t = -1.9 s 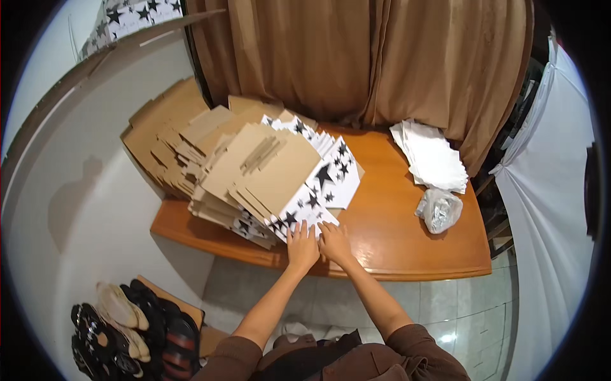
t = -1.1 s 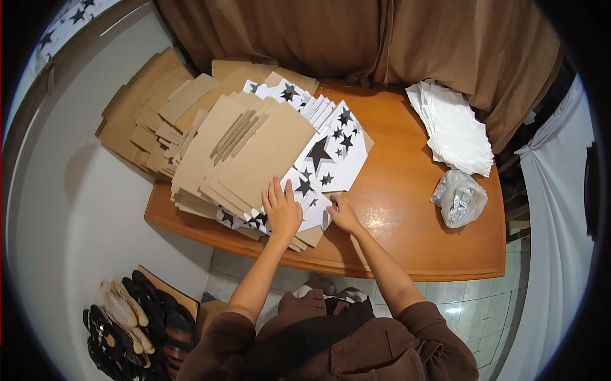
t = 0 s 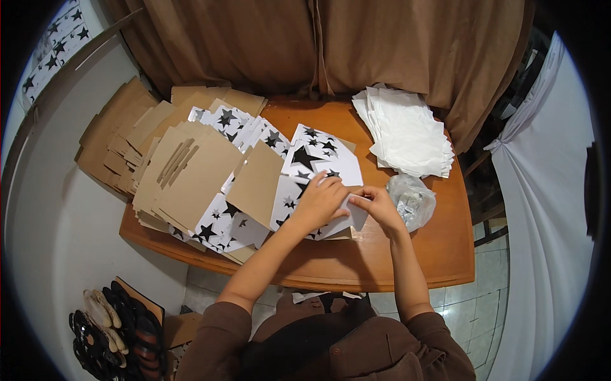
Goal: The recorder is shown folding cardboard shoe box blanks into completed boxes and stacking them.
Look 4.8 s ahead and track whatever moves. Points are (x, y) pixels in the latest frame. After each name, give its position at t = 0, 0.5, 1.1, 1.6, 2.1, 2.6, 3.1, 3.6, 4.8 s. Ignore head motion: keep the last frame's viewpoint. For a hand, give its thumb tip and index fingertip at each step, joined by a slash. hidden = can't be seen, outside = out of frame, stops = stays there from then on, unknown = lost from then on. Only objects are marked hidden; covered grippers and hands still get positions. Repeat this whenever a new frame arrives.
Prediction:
star-patterned cardboard shoe box: (301, 186) (357, 191) (326, 198) (327, 199) (320, 201) (319, 202) (321, 200) (319, 203) (318, 205)
left hand: (347, 216)/(347, 193) (345, 227)/(341, 223) (297, 232)/(296, 228) (315, 240)/(307, 208) (303, 249)/(306, 229) (302, 250)/(303, 229) (310, 237)/(297, 211) (298, 232)/(294, 215) (316, 235)/(313, 207)
right hand: (352, 198)/(351, 200) (390, 202)/(397, 181) (354, 212)/(349, 184) (352, 231)/(349, 201) (321, 241)/(327, 215) (335, 168)/(328, 150) (330, 165)/(331, 149) (344, 190)/(356, 176) (343, 197)/(347, 182)

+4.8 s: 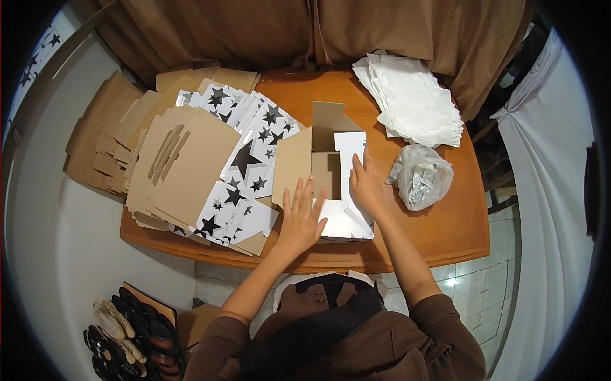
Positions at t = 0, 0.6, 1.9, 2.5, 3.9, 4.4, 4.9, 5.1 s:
left hand: (329, 217)/(324, 186) (336, 217)/(336, 207) (332, 133)/(333, 108) (325, 154)/(335, 150) (335, 169)/(325, 144) (334, 182)/(333, 165) (319, 167)/(302, 151) (319, 163)/(308, 159)
right hand: (353, 172)/(356, 155) (354, 173)/(356, 159) (346, 164)/(352, 146) (340, 169)/(350, 146) (349, 167)/(358, 143) (353, 165)/(364, 148) (356, 162)/(366, 148) (357, 161)/(365, 151)

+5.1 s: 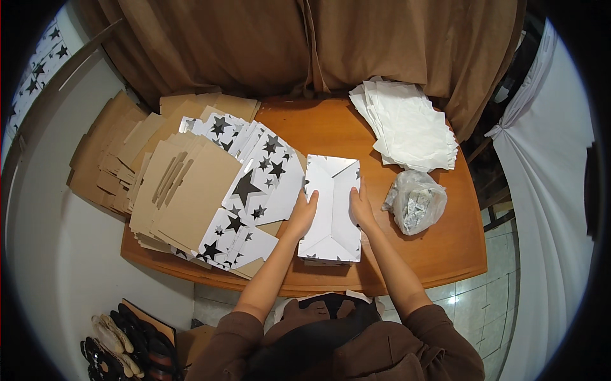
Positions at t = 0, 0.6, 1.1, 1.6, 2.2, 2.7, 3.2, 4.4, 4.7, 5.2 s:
star-patterned cardboard shoe box: (331, 208) (334, 186) (345, 129) (333, 159) (349, 176) (350, 189) (343, 206) (331, 208) stops
left hand: (316, 192)/(306, 187) (306, 161)/(309, 163) (318, 120)/(308, 116) (322, 196)/(299, 162) (340, 234)/(334, 210) (314, 207)/(325, 189) (333, 254)/(335, 252) (292, 228)/(296, 208) (292, 228)/(304, 209) (292, 228)/(306, 210)
right hand: (352, 188)/(361, 178) (358, 172)/(364, 157) (374, 152)/(380, 138) (368, 177)/(362, 175) (345, 216)/(359, 190) (384, 196)/(385, 187) (395, 180)/(398, 177) unknown

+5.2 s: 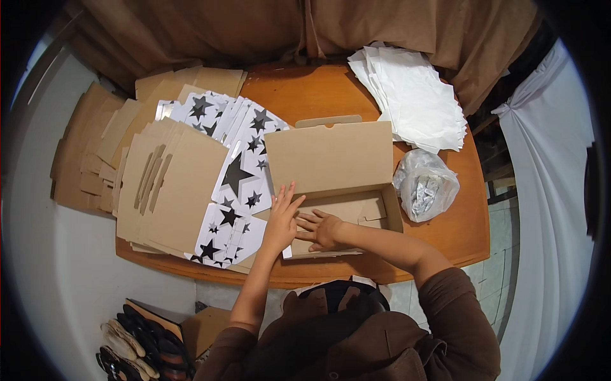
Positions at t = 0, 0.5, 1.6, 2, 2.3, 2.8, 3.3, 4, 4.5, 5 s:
white tissue paper sheet: (414, 99) (414, 99) (414, 99) (419, 100) (428, 107) (403, 132) (358, 157) (343, 193) (345, 200) (344, 210)
left hand: (290, 217)/(304, 197) (284, 216)/(300, 197) (422, 177)/(431, 167) (428, 160)/(427, 147) (432, 146)/(437, 132) (393, 130)/(398, 122) (278, 131)/(276, 138) (281, 203)/(280, 206) (290, 208)/(289, 192) (289, 217)/(278, 195)
right hand: (310, 253)/(294, 233) (348, 236)/(363, 213) (427, 178)/(425, 170) (448, 146)/(447, 142) (454, 160)/(455, 153) (459, 144)/(457, 139) (420, 117)/(417, 112) (333, 229)/(314, 214) (327, 235)/(311, 219) (307, 245)/(293, 224)

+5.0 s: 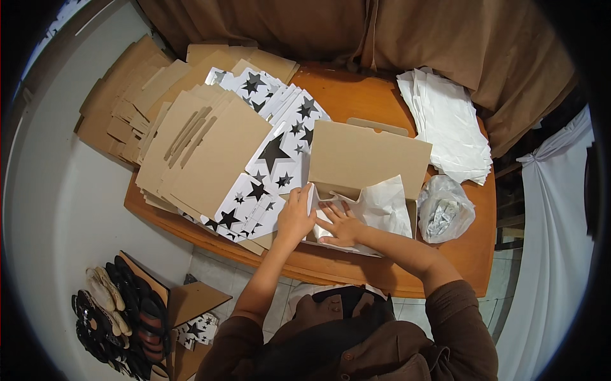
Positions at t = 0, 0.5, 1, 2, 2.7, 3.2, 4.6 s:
white tissue paper sheet: (365, 215) (359, 215) (356, 217) (354, 223) stops
left hand: (313, 206)/(309, 184) (308, 203)/(306, 183) (321, 229)/(339, 210) (317, 235)/(340, 207) (303, 221)/(301, 219) (310, 230)/(309, 224) (311, 258)/(322, 248)
right hand: (321, 240)/(313, 217) (319, 241)/(311, 216) (363, 243)/(347, 225) (361, 250)/(345, 211) (385, 246)/(385, 233) (385, 244)/(384, 240) (385, 279)/(379, 271)

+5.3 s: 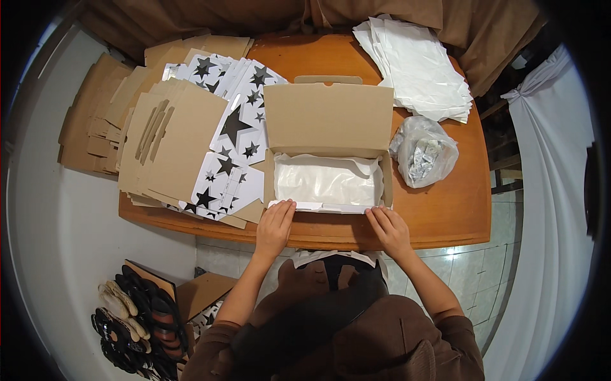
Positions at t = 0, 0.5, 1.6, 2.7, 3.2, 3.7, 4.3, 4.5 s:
left hand: (289, 219)/(293, 203) (286, 217)/(291, 207) (273, 195)/(272, 186) (271, 180)/(261, 190) (379, 219)/(374, 209) (369, 226)/(378, 214) (386, 216)/(385, 211) (385, 215)/(382, 211)
right hand: (376, 226)/(370, 210) (374, 218)/(373, 216) (292, 215)/(289, 208) (303, 155)/(290, 149) (398, 201)/(389, 187) (391, 200)/(378, 194) (389, 190)/(381, 185) (389, 191)/(384, 184)

